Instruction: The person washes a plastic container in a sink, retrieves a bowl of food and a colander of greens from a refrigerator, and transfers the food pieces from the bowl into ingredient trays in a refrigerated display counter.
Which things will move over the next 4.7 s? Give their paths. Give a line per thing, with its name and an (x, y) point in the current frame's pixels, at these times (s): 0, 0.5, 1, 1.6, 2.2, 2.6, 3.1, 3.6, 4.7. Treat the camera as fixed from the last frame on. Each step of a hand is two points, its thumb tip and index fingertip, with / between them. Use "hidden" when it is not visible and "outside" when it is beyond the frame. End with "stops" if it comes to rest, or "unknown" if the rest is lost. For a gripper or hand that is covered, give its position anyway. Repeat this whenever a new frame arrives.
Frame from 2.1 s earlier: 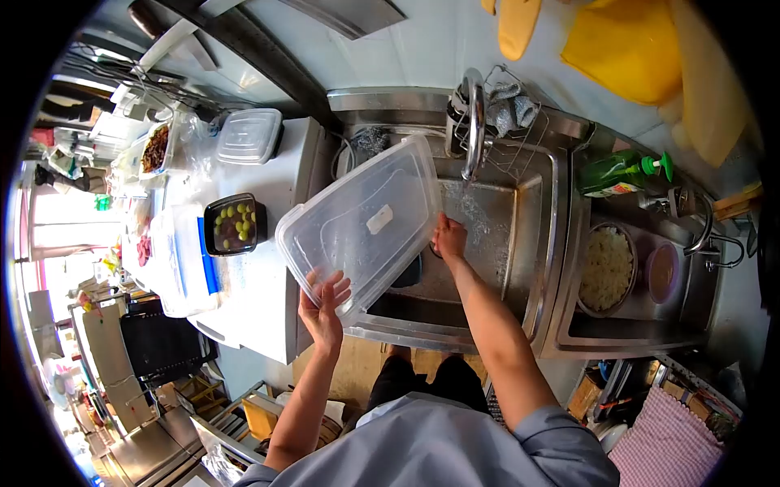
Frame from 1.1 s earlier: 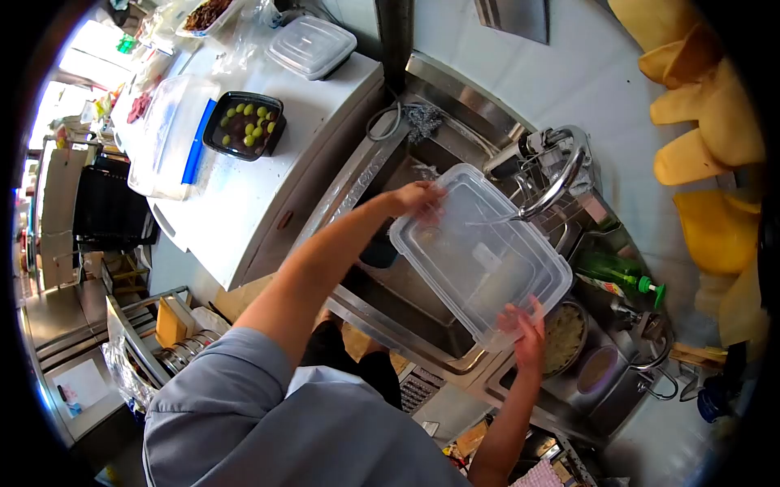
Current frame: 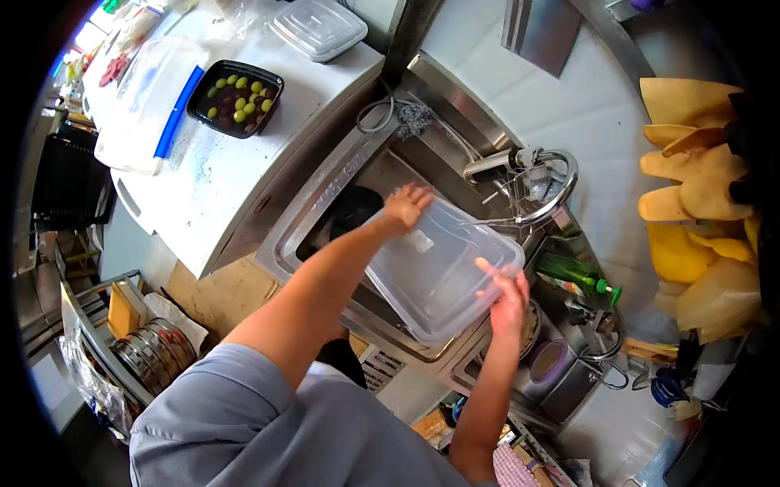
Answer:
clear plastic container lid: (441, 265) (425, 219) (424, 225) (448, 239) (432, 256) (466, 223) (434, 255) (411, 207) (425, 222)
left hand: (429, 205)/(432, 192) (382, 214)/(391, 187) (372, 222)/(377, 189) (384, 206)/(373, 179) (379, 233)/(387, 213) (432, 273)/(447, 239) (385, 218)/(386, 207) (380, 202)/(382, 175) (349, 252)/(388, 203)
right hand: (501, 274)/(502, 261) (485, 229)/(499, 229) (400, 246)/(413, 219) (488, 281)/(495, 276) (477, 298)/(479, 295) (466, 222)/(464, 222) (496, 286)/(488, 275) (486, 202)/(485, 201) (488, 206)/(488, 202)

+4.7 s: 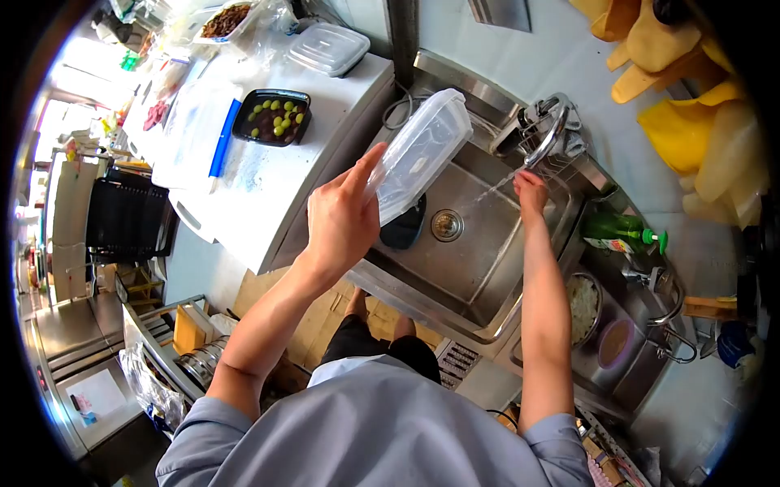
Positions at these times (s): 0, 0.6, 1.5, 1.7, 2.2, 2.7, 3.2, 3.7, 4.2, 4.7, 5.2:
clear plastic container lid: (418, 156) (400, 192) (348, 275) (167, 215) (159, 160) (146, 171) hidden hidden hidden hidden hidden
plain steel refrigerator door: hidden (61, 335) (61, 335) (61, 335) (61, 335) (61, 335) (61, 335) (61, 335) (61, 335) (47, 337) (41, 309)
left hand: (365, 194)/(383, 145) (392, 222)/(403, 186) (219, 330)/(220, 324) (212, 395)/(215, 395) (214, 403)/(216, 402) (170, 357)/(173, 356) (112, 296)/(112, 294) (89, 324)/(89, 331) (73, 357)/(76, 368) (68, 339)/(70, 350) (68, 340)/(70, 350)
right hand: (515, 172)/(515, 170) (465, 216)/(447, 204) (408, 355)/(413, 329) (193, 285)/(200, 254) (160, 170)/(169, 168) (147, 190)/(161, 198) (114, 222)/(121, 219) (103, 210)/(103, 210) (76, 283)/(77, 282) (68, 352)/(67, 351) (56, 299)/(57, 299)

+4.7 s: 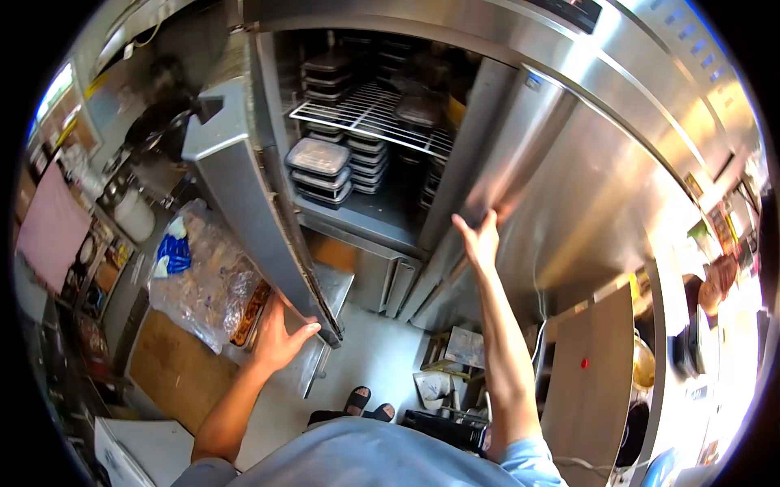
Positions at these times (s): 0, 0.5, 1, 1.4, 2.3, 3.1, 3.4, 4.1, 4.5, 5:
steel refrigerator door with whiteboard: (250, 201) (298, 190) (304, 169) (199, 206) (186, 209) (227, 144) stops
plain steel refrigerator door: (567, 219) (624, 345) (602, 292) (535, 186) (543, 173) (544, 180) (554, 178) (556, 188) (538, 161) (538, 161)
white bowl of pale food sticks: hidden (523, 117) (523, 117) hidden hidden hidden hidden (418, 81) (402, 111) (406, 213)
left hand: (316, 329)/(295, 291) (360, 308)/(338, 276) (358, 310)/(335, 276) (293, 340)/(276, 316) (252, 342)/(248, 347) (448, 81)/(447, 84) (456, 81)/(455, 81) (383, 71)/(387, 70) (365, 94)/(370, 96) (433, 98)/(428, 116)
right hand: (456, 217)/(485, 210) (506, 410)/(509, 405) (473, 365)/(488, 361) (454, 246)/(470, 238) (466, 209)/(472, 204) (458, 224)/(471, 217) (459, 222)/(470, 214) (462, 223)/(473, 217) (444, 149)/(427, 154) (426, 205)/(419, 212)

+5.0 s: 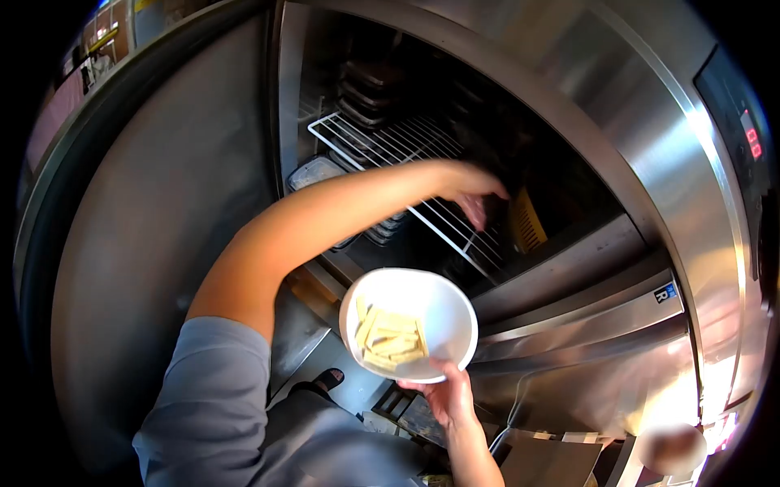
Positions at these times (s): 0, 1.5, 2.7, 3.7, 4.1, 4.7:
white bowl of pale food sticks: (408, 325) (409, 355) (408, 348) (411, 352) stops
dark crinkled plastic bag: hidden (492, 131) (515, 141) (514, 136) hidden hidden
left hand: (505, 193)/(486, 210) (502, 128)/(499, 132) (527, 128)/(534, 130) (522, 117)/(526, 122) (502, 130)/(502, 130) (527, 121)/(529, 123)
right hand: (435, 362)/(423, 349) (428, 390)/(430, 370) (426, 378)/(432, 360) stops

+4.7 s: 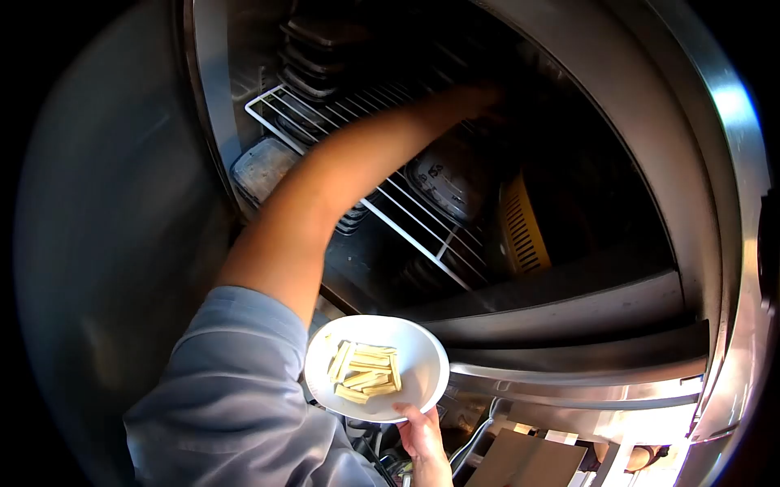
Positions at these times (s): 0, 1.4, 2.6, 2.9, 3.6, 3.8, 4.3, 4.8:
white bowl of pale food sticks: (377, 368) (377, 372) (380, 408) outside hidden hidden hidden hidden
yellow colander of greens with basin underneath: (524, 226) (532, 204) (250, 242) outside hidden hidden hidden hidden
left hand: (519, 89)/(521, 92) (486, 191)/(489, 186) (199, 290)/(185, 208) (85, 371)/(99, 343) unknown
right hand: (395, 407)/(404, 380) (401, 414)/(405, 383) (397, 455)/(398, 416) outside unknown

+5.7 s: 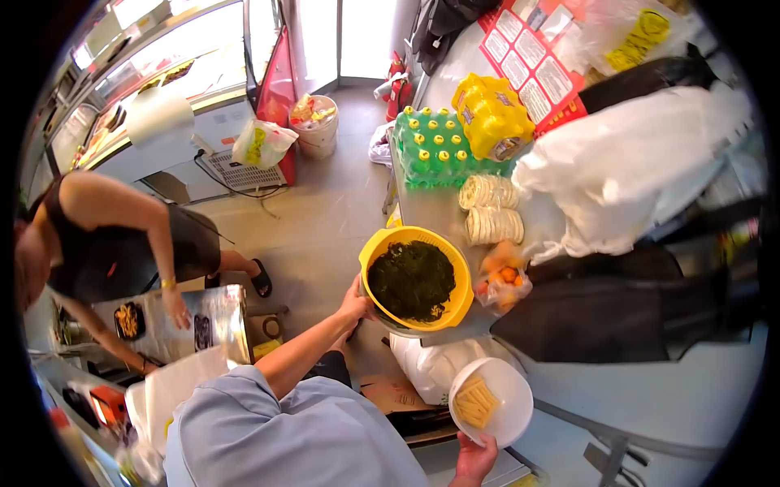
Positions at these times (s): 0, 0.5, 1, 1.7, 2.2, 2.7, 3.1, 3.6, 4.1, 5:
white bowl of pale food sticks: (490, 402) (454, 236) (296, 124) (178, 83) (116, 115) (81, 161) (74, 171) (70, 175) (66, 185) (65, 201)
yellow colander of greens with basin underneath: (416, 279) (416, 220) (347, 202) hidden hidden hidden hidden hidden hidden hidden
black meat box with clear lid: hidden hidden (109, 116) (109, 116) (109, 116) (109, 116) (109, 116) (107, 115) (95, 129) (90, 131)
left hand: (375, 301)/(369, 272) (391, 239)/(397, 214) (229, 138)/(245, 137) (156, 96)/(167, 94) (107, 130)/(111, 127) (76, 171)/(78, 173) (65, 184)/(69, 184) (61, 185)/(66, 185) (58, 195)/(62, 197) (59, 206)/(63, 211)
right hand: (487, 435)/(487, 420) (466, 270)/(464, 265) (312, 125)/(312, 121) (190, 75)/(194, 76) (139, 81)/(144, 87) (112, 111)/(113, 114) (107, 115)/(108, 118) (106, 114)/(106, 114) (94, 127)/(95, 126) (89, 127)/(90, 128)

